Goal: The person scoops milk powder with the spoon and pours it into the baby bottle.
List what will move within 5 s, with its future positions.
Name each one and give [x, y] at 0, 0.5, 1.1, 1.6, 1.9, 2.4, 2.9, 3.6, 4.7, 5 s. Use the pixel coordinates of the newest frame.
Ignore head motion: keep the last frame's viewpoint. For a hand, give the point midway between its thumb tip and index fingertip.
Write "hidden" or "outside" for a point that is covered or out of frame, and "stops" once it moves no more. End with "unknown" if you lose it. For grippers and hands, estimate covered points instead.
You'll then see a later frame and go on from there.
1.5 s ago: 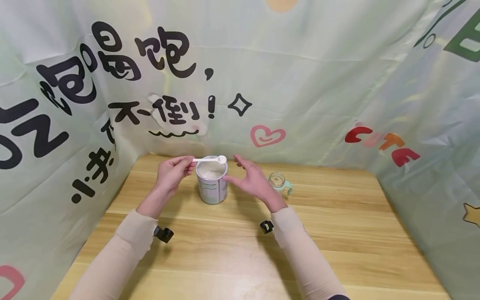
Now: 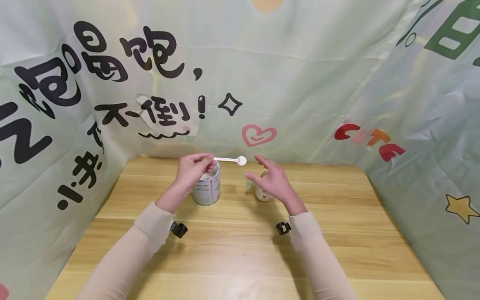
white plastic measuring spoon: [230, 160] [241, 161] [250, 164] [256, 168] [258, 169] [259, 170] [261, 174] [260, 173] [242, 163] [231, 161]
left hand: [217, 157] [229, 157] [239, 159] [246, 162] [249, 164] [251, 167] [251, 173] [250, 172] [231, 160] [218, 156]
right hand: [254, 165] [262, 168] [269, 173] [271, 177] [272, 178] [272, 178] [273, 179] [272, 178] [261, 170] [253, 168]

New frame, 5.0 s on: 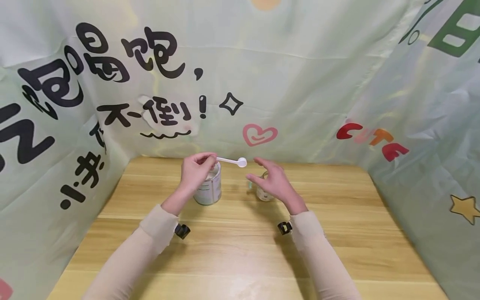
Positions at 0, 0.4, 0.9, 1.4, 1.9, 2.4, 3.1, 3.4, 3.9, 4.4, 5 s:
white plastic measuring spoon: [232, 161] [218, 158] [205, 159] [200, 164] [201, 167] [199, 170] [199, 172] [198, 174] [200, 174] [198, 174] [196, 168]
left hand: [219, 156] [205, 153] [191, 154] [187, 157] [194, 159] [198, 164] [197, 170] [196, 173] [202, 175] [200, 165] [191, 158]
right hand: [254, 168] [245, 168] [232, 168] [223, 171] [219, 171] stops

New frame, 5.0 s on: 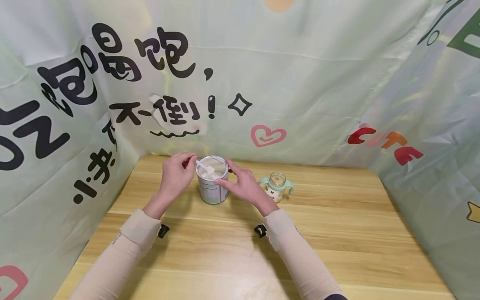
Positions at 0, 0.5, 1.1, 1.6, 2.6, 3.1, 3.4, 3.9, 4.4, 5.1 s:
white plastic measuring spoon: [204, 167] [202, 166] [204, 163] [209, 159] [231, 158] [245, 160] [254, 162] [263, 166] [267, 168] [268, 171]
left hand: [199, 157] [191, 158] [190, 157] [195, 154] [219, 152] [233, 154] [242, 156] [253, 159] [259, 162] [262, 166]
right hand: [224, 169] [224, 169] [224, 169] [232, 166] [253, 164] [266, 167] [273, 168] [280, 174] [283, 178] [282, 179]

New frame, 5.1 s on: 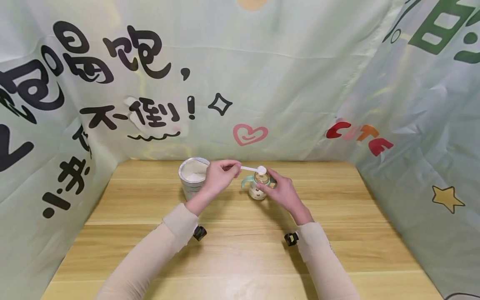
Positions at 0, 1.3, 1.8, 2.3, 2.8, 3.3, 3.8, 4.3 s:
white plastic measuring spoon: [251, 169] [253, 171] [250, 168] [237, 163] [217, 157] [196, 158] [185, 163] [188, 171]
left hand: [245, 165] [245, 172] [242, 167] [227, 160] [205, 151] [182, 151] [171, 155] [179, 161]

